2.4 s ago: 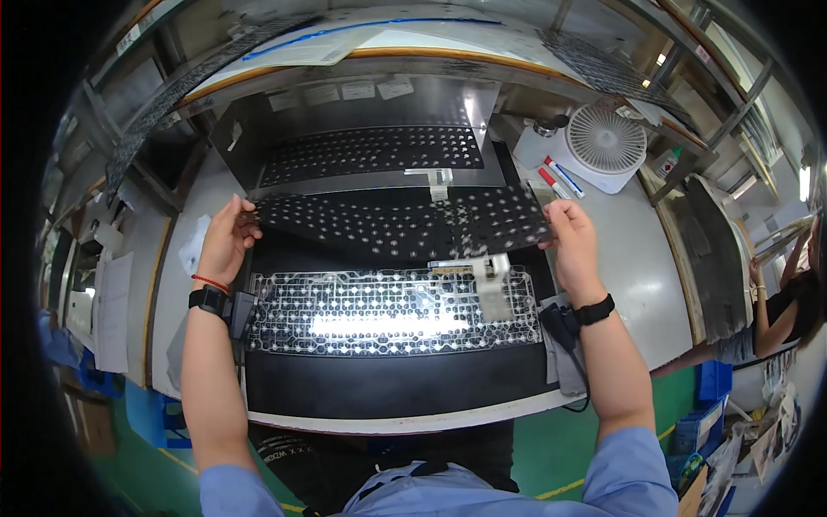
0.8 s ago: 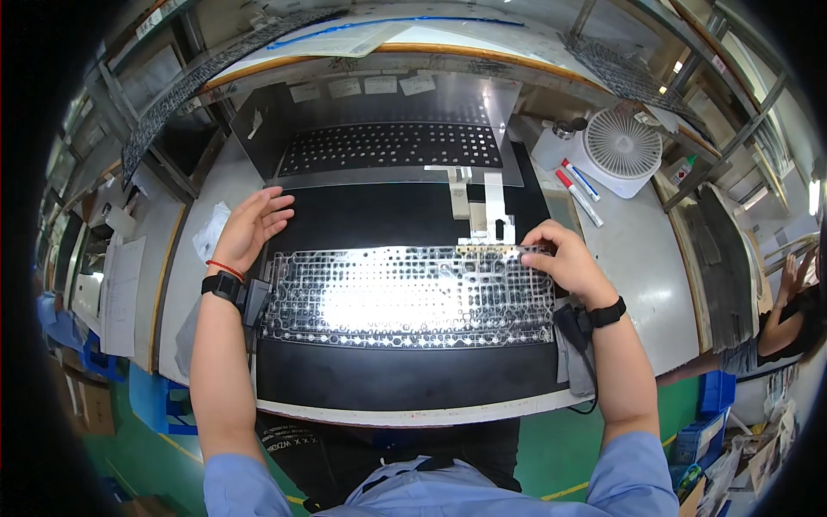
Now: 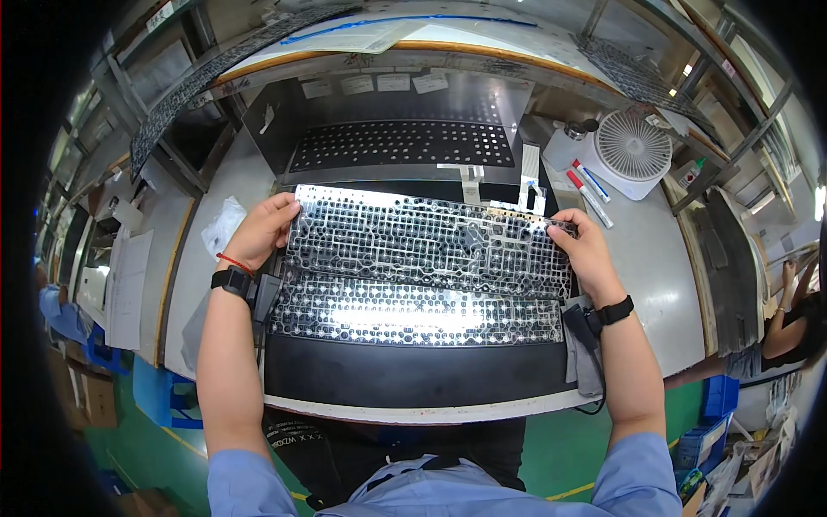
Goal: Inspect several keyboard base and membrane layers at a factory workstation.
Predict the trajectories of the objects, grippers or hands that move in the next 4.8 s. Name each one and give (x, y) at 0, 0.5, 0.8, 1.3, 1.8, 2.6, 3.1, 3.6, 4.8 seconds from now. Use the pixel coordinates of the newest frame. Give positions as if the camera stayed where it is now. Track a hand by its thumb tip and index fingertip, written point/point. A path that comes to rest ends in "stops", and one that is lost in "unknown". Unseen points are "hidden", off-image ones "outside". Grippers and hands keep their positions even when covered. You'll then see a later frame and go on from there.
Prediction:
keyboard membrane sheet: (426, 239) (425, 217) (427, 219) (426, 217) (428, 216) (427, 202) (429, 202) (422, 195) (406, 142)
keyboard membrane sheet: (416, 314) (416, 314) (416, 314) (416, 314) (416, 314) (416, 314) (416, 314) (416, 314) (428, 260)
left hand: (298, 202)/(307, 207) (288, 191)/(297, 196) (284, 190)/(296, 196) (281, 191)/(290, 199) (283, 190)/(290, 198) (282, 194)/(291, 188) (283, 193)/(290, 187) (276, 189)/(283, 181) (282, 188)/(296, 183)
right hand: (549, 231)/(550, 224) (566, 213)/(557, 217) (570, 210)/(559, 218) (571, 210)/(559, 217) (573, 208)/(561, 216) (567, 218)/(572, 196) (568, 218)/(573, 196) (569, 217)/(581, 187) (540, 237)/(538, 236)

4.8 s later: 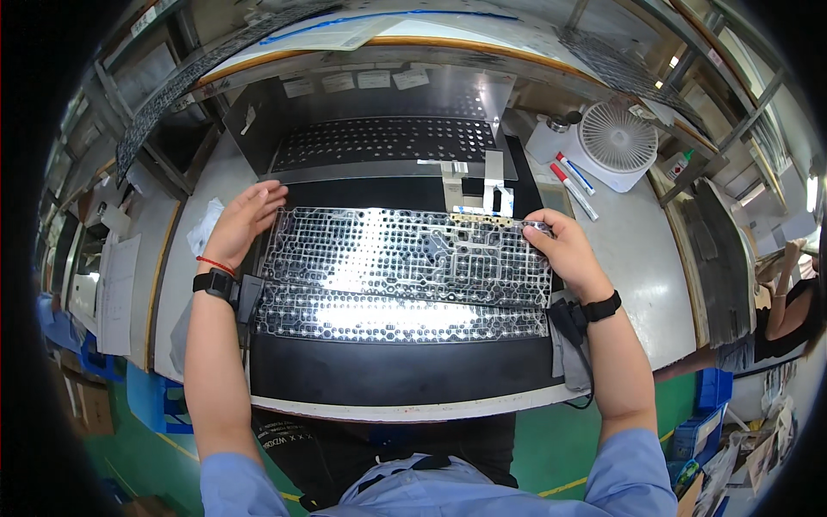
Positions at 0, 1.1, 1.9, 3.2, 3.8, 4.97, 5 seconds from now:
keyboard membrane sheet: (408, 256) (414, 263) (417, 263) (418, 235) (405, 209) stops
left hand: (265, 189)/(280, 183) (430, 204)/(424, 204) (420, 185)/(421, 196) (267, 192)/(285, 200) (266, 194)/(276, 200) (266, 196)/(275, 191) (266, 196)/(275, 192)
right hand: (523, 232)/(521, 230) (514, 234)/(511, 230) (510, 236)/(508, 230) (531, 215)/(527, 211) (549, 208)/(539, 212) (546, 216)/(547, 204) (546, 216)/(546, 204)

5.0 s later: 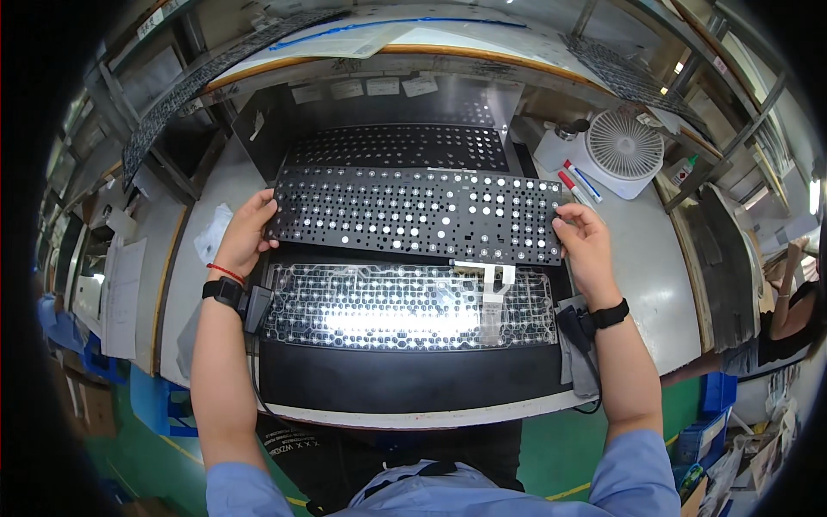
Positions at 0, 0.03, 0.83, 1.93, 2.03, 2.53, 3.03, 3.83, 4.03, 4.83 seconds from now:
keyboard membrane sheet: (416, 213) (416, 213) (394, 145) (394, 145) (394, 145) (394, 145) (394, 145) hidden hidden hidden
keyboard membrane sheet: (411, 306) (411, 306) (411, 306) (410, 212) (412, 213) (415, 209) (416, 214) (395, 157) (395, 157) (403, 153)
left hand: (274, 201)/(283, 197) (274, 202)/(283, 198) (257, 192)/(268, 189) (269, 199)/(281, 199) (270, 198)/(282, 199) (262, 201)/(274, 207) (274, 200)/(284, 188) (252, 192)/(264, 186) (266, 196)/(282, 192) (334, 204)/(325, 178)
right hand: (555, 224)/(555, 211) (555, 224)/(555, 211) (525, 289)/(523, 256) (553, 217)/(543, 224) (554, 216)/(546, 224) (565, 211)/(554, 218) (554, 223)/(554, 214) (524, 273)/(526, 246) (523, 291)/(523, 258) (517, 278)/(516, 256)

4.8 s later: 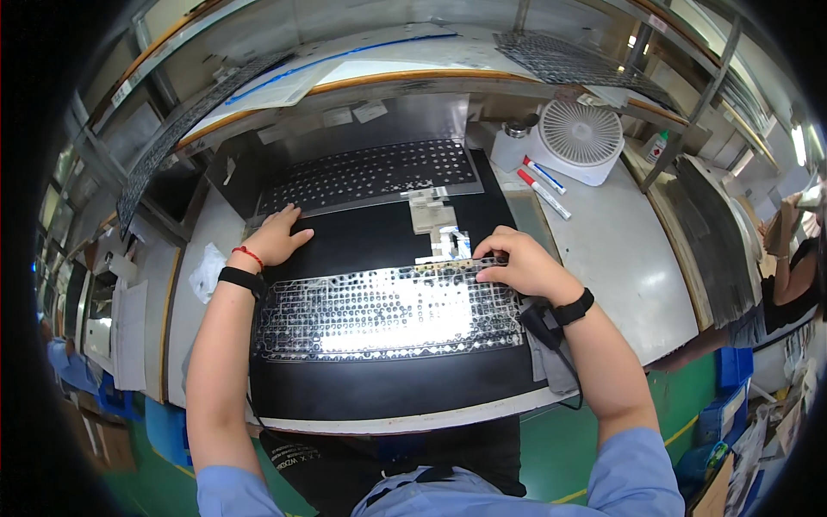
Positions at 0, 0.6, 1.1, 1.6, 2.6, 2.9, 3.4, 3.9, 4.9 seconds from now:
keyboard membrane sheet: (390, 311) (395, 284) (378, 247) (373, 222) (378, 234) (378, 239) (361, 207) (353, 171) (353, 171)
keyboard membrane sheet: hidden (384, 323) (384, 323) (384, 323) (384, 323) (384, 323) (384, 323) (384, 323) (373, 243)
left hand: (309, 232)/(300, 209) (280, 201)/(286, 209) (255, 232)/(264, 235) (252, 228)/(259, 235) (251, 230)/(262, 220) (254, 232)/(262, 228) (240, 230)/(247, 220) (237, 225)/(249, 220) (251, 229)/(261, 230)
right hand: (482, 281)/(479, 260) (488, 251)/(487, 238) (507, 218)/(501, 219) (521, 212)/(515, 218) (510, 223)/(511, 211) (509, 224)/(509, 212) (512, 218)/(512, 201) (491, 293)/(488, 263) (512, 216)/(506, 225)

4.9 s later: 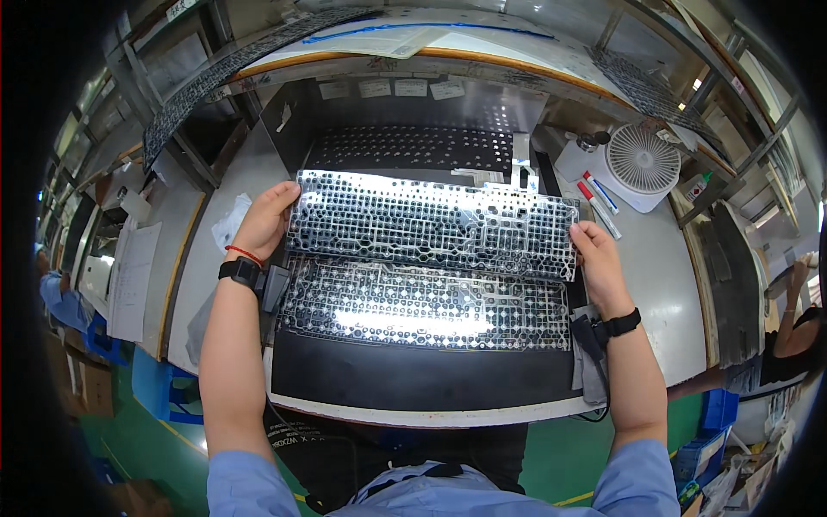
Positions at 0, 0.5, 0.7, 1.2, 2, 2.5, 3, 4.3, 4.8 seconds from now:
keyboard membrane sheet: (432, 225) (442, 208) (439, 206) (421, 151) (419, 147) (419, 147) (419, 147) hidden hidden
keyboard membrane sheet: (424, 308) (424, 308) (424, 308) (424, 308) (436, 254) (432, 225) (437, 212) (422, 149) (422, 149)
keyboard membrane sheet: hidden hidden hidden hidden (430, 310) (430, 310) (430, 310) (429, 287) (434, 244)
left hand: (297, 186)/(307, 189) (286, 174)/(298, 181) (297, 183)/(306, 182) (281, 178)/(292, 171) (304, 190)/(321, 191) (301, 191)/(311, 193) (287, 183)/(294, 194) (284, 180)/(297, 176) (306, 193)/(316, 197)
right hand: (573, 227)/(565, 233) (595, 221)/(584, 222) (581, 227)/(579, 214) (562, 240)/(567, 224) (551, 256)/(556, 250) (575, 227)/(566, 234) (589, 221)/(579, 228) (544, 288)/(549, 268) (557, 246)/(557, 239)

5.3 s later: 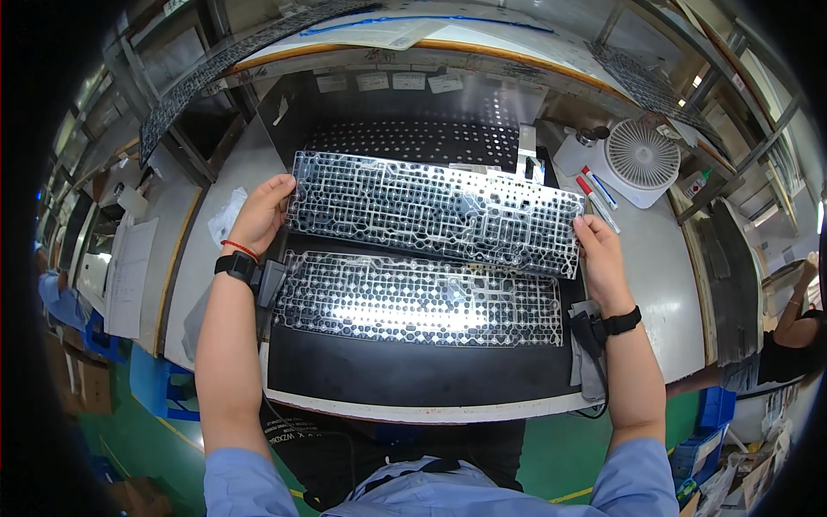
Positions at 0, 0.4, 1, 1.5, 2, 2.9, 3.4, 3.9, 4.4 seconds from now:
keyboard membrane sheet: (434, 213) (435, 211) (417, 164) (418, 140) (418, 140) (418, 140) (418, 140) (418, 140) hidden
keyboard membrane sheet: (417, 301) (417, 301) (417, 301) (417, 301) (423, 297) (432, 211) (442, 191) (435, 201) (416, 143)
left hand: (291, 179)/(300, 183) (287, 172)/(297, 172) (281, 176)/(288, 169) (280, 174)/(292, 170) (285, 177)/(300, 174) (292, 179)/(302, 182) (280, 172)/(291, 176) (292, 180)/(300, 173) (278, 173)/(290, 167)
right hand: (577, 218)/(570, 227) (589, 217)/(581, 216) (564, 232)/(566, 215) (542, 289)/(545, 266) (541, 277)/(535, 261) (574, 221)/(567, 231) (595, 213)/(584, 220) (573, 228)/(574, 215) (537, 302)/(540, 258)

